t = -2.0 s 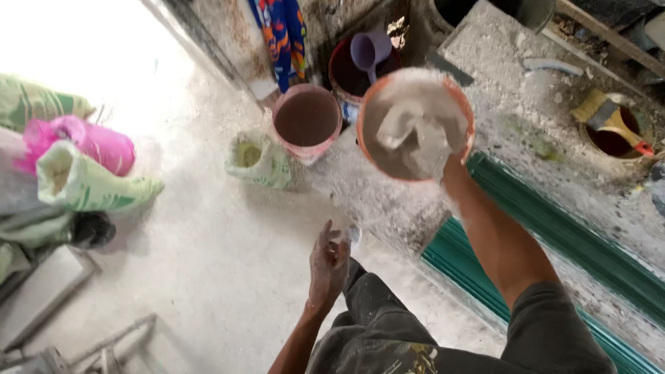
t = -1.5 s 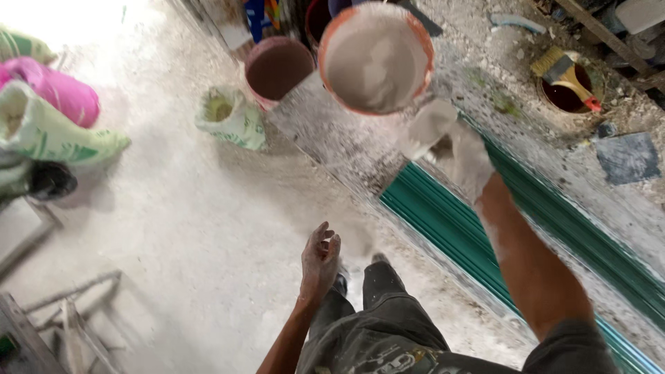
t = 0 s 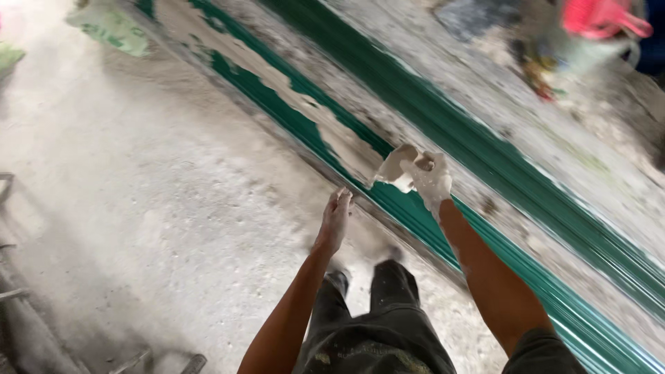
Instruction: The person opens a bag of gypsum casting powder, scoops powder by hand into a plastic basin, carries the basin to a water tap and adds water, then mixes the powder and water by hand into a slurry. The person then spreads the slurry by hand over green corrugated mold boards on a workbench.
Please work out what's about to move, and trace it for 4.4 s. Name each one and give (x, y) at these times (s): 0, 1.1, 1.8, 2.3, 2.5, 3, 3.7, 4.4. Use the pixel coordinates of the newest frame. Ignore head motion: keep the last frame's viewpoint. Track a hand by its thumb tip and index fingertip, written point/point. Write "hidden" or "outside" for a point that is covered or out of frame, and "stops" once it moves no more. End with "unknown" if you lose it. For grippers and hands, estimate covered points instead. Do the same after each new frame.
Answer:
small slurry-coated plastic scoop: (397, 168) outside outside outside (619, 225) (415, 59) outside outside
left hand: (347, 184)/(345, 178) (577, 336)/(564, 324) (639, 357)/(615, 337) (555, 296)/(540, 284) (505, 256)/(496, 244) (341, 143)/(347, 141) (185, 27)/(204, 38) (126, 6)/(151, 15)
right hand: (403, 164)/(423, 154) outside outside outside (633, 234)/(649, 219) (393, 79)/(418, 71) outside outside

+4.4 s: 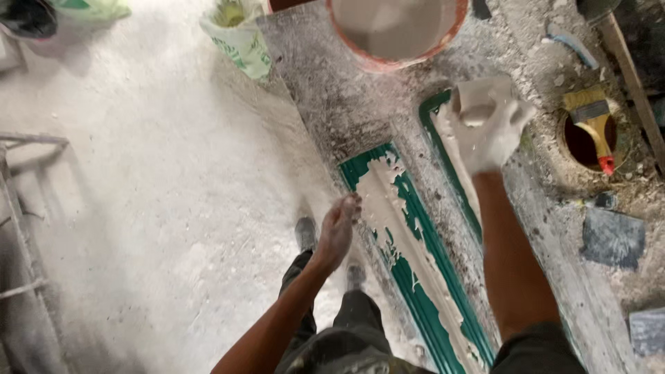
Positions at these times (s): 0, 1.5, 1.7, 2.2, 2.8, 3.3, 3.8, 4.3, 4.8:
small slurry-coated plastic scoop: (481, 102) (411, 41) stops
left hand: (348, 199)/(356, 191) (403, 204)/(406, 193) (415, 201)/(415, 190) (479, 242)/(471, 226) outside outside outside outside outside
right hand: (452, 110)/(511, 93) (493, 92)/(486, 94) (469, 141)/(469, 126) (478, 180)/(472, 149) (551, 352)/(558, 327) outside outside outside outside

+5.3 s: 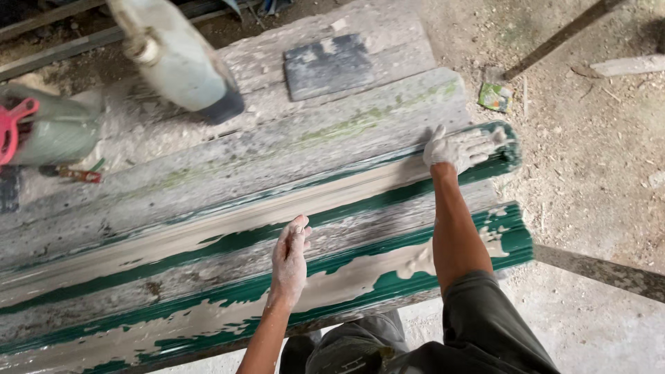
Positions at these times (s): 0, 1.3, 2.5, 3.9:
left hand: (297, 230)/(302, 217) outside outside (303, 251)/(308, 242)
right hand: (440, 126)/(480, 133) outside outside (369, 223)/(369, 197)

